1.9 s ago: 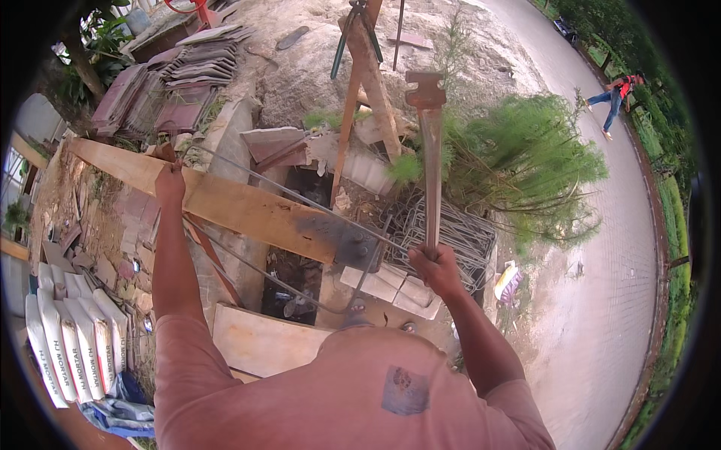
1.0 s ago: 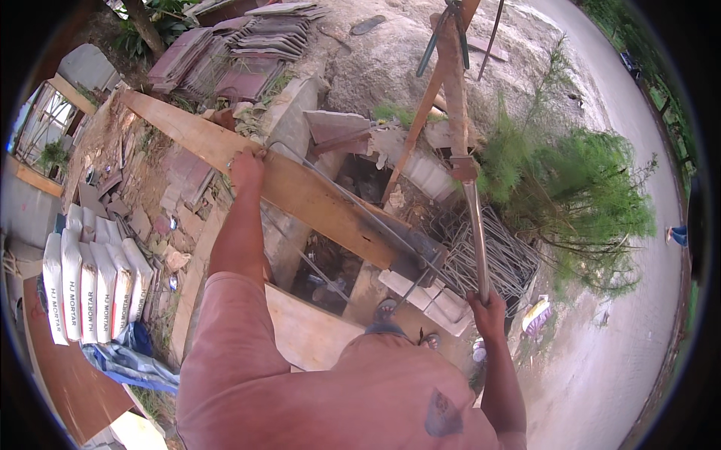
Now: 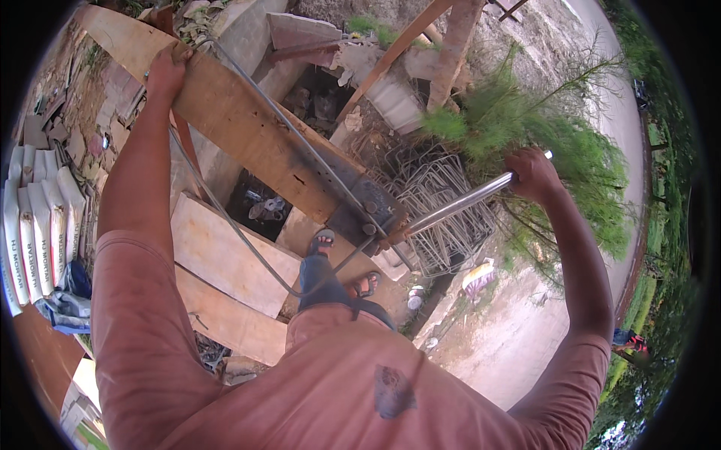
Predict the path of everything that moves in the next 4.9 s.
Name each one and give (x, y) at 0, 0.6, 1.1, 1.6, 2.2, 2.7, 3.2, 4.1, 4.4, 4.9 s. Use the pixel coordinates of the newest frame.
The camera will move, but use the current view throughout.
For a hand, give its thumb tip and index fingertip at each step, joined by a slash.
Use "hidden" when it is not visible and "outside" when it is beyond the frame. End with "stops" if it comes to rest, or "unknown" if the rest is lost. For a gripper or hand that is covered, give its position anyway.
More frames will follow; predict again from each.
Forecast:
steel rebar bending wrench: (464, 202) (449, 210) (379, 279) (429, 257) (457, 252) (460, 255) (402, 269) (437, 294) (428, 287) (428, 287)
rebar bent into a rectangular stirrup: (295, 133) (294, 129) (285, 92) (301, 127) (346, 169) (314, 226) (311, 245) (314, 249) (311, 249) (318, 250)
left hand: (187, 51)/(174, 41) (188, 41)/(174, 32) (189, 32)/(178, 24) (211, 129)/(201, 91) (226, 166)/(209, 170) (259, 182)/(247, 187) (262, 188)/(249, 196) (267, 192)/(253, 203) stops
right hand: (515, 173)/(513, 170) (501, 198)/(502, 197) (395, 352)/(400, 359) (420, 314)/(426, 326) (438, 302)/(441, 306) (447, 308)/(448, 313) (429, 315)/(435, 322) (451, 328)/(463, 336) (441, 318)/(452, 321) (436, 316)/(450, 323)

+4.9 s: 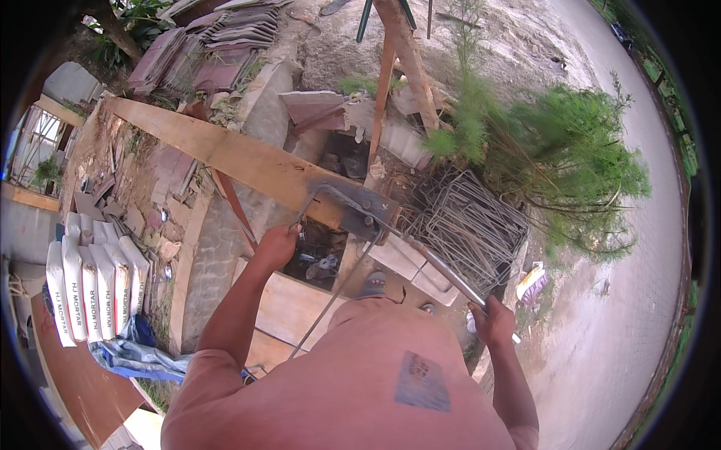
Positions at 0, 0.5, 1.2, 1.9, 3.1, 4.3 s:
steel rebar bending wrench: (456, 281) (445, 280) (424, 284) (469, 193) (446, 219) (446, 231)
rebar bent into a rectangular stirrup: (353, 268) (353, 269) (348, 268) (350, 277) (326, 261) (274, 243)
left hand: (298, 225)/(292, 238) (299, 226)/(290, 241) (299, 224)/(290, 237) (305, 225)/(298, 238) (289, 209)/(282, 214) (465, 270)/(483, 246)
right hand: (470, 307)/(487, 311) (467, 311)/(477, 318) (444, 307)/(461, 306) (489, 183)/(487, 176) (493, 234)/(496, 233) (486, 263)/(495, 260)

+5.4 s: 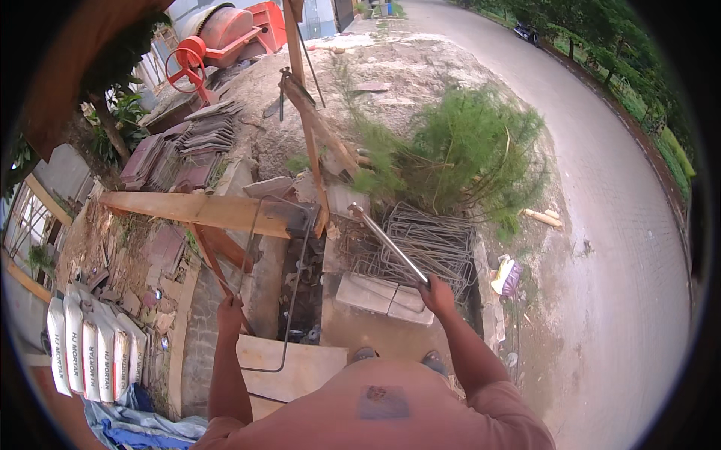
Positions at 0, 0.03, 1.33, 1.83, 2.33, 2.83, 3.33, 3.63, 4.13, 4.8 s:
steel rebar bending wrench: (394, 247) (401, 252) (488, 375) (467, 335) (389, 300) (271, 236) (219, 207) (219, 205) (224, 199) (217, 199)
left hand: (239, 296)/(241, 306) (239, 298)/(240, 308) (408, 300)/(403, 287) (313, 368)/(309, 370) (319, 386)/(316, 391) (301, 390)/(301, 391) (321, 399)/(322, 403) (297, 341)/(298, 344) (249, 297)/(250, 304) (251, 296)/(253, 303)
right hand: (418, 285)/(429, 286) (424, 289)/(435, 290) (489, 393)/(492, 396) (479, 347)/(483, 349) (439, 313)/(448, 312) (308, 254)/(313, 246) (239, 224)/(231, 203) (243, 222)/(234, 205) stops

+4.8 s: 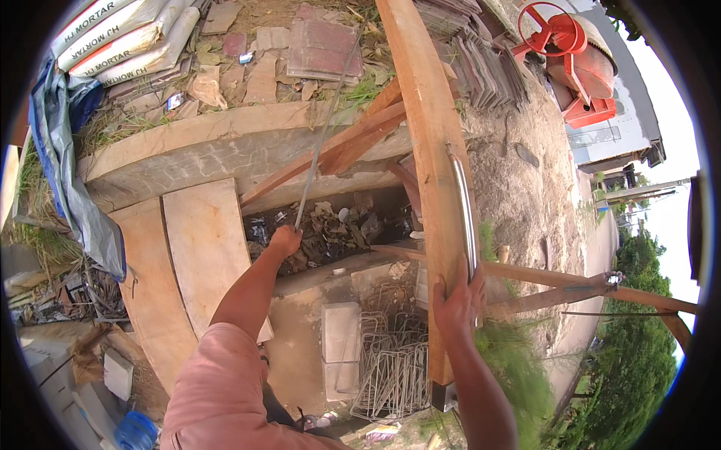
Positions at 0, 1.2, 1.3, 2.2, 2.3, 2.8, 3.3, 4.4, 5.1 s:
steel rebar bending wrench: (467, 219) (450, 216) (450, 215) (405, 255) (376, 309) (355, 439) (392, 439) (447, 399) (425, 417)
long steel rebar rod: (323, 129) (257, 335) (279, 377) hidden hidden (483, 426) outside (396, 330) (405, 391)
left hand: (303, 235)/(293, 237) (182, 348)/(187, 355) (184, 346)/(189, 353) (298, 433)/(309, 433) (344, 431)/(350, 432) (451, 373)/(450, 377) (422, 446)/(414, 447) (428, 220)/(425, 196) (430, 245)/(433, 218)
right hand: (443, 282)/(468, 257) (420, 251)/(442, 235) (421, 249)/(443, 234) (379, 306)/(388, 298) (355, 354)/(361, 347) outside outside (413, 425)/(418, 422) (406, 444)/(406, 446)

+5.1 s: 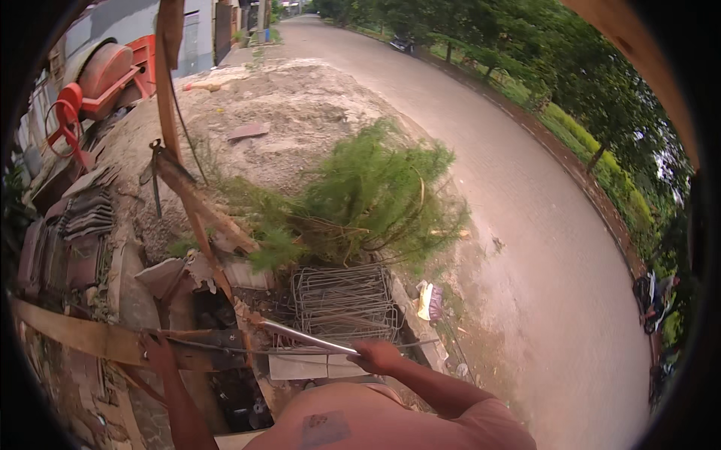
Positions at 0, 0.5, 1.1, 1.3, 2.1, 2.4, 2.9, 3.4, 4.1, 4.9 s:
steel rebar bending wrench: (310, 339) (364, 313) (367, 303) (372, 306) (351, 295) (340, 297) (310, 290) (291, 282) (279, 282) (243, 273)
long steel rebar rod: (287, 352) (201, 338) (206, 335) (213, 336) (231, 344) (244, 343) (238, 341) (234, 341) (241, 338) (299, 346)
left hand: (155, 339)/(140, 336) (170, 328)/(149, 329) (171, 327)/(151, 327) (170, 328)/(150, 327) (166, 333)/(147, 333) (169, 330)/(150, 329) (169, 331)/(148, 328) (169, 331)/(149, 327) (163, 330)/(141, 329) (442, 337)/(442, 327)
right hand: (347, 356)/(356, 350) (403, 338)/(409, 330) (400, 335)/(408, 328) (402, 338)/(412, 331) (393, 327)/(402, 322) (370, 298)/(380, 291) (326, 261)/(325, 259) (295, 247)/(292, 248) (289, 251)/(288, 249) (262, 247)/(262, 241)

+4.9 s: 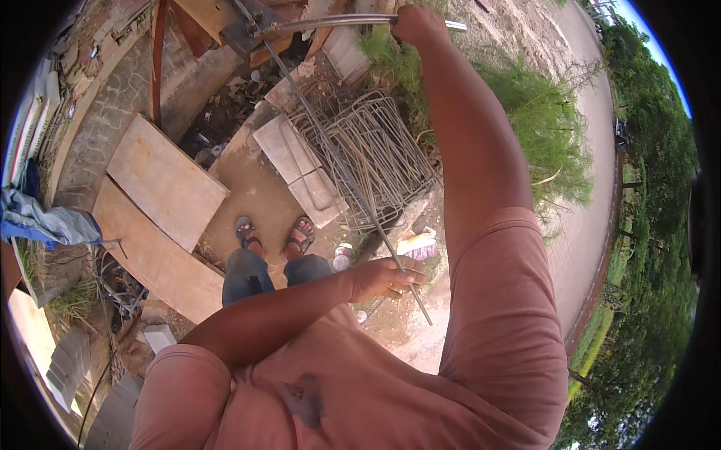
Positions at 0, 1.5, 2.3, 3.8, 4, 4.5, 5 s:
steel rebar bending wrench: (355, 19) (316, 83) (285, 116) (302, 157) (356, 167) (418, 1) (357, 63)
long steel rebar rod: (310, 112) (213, 101) (210, 71) (221, 24) outside outside outside
left hand: (413, 278)/(420, 271) (128, 271)/(125, 284) (76, 176)/(72, 184) (156, 96)/(157, 108) (110, 66)/(115, 84) (69, 126)/(72, 139) (132, 129)/(131, 142)
right hand: (399, 22)/(403, 22) (344, 127)/(368, 133) (290, 180)/(309, 194) (269, 215)/(274, 227) (305, 220)/(305, 235) (367, 103)/(378, 98) (347, 131)/(358, 134)

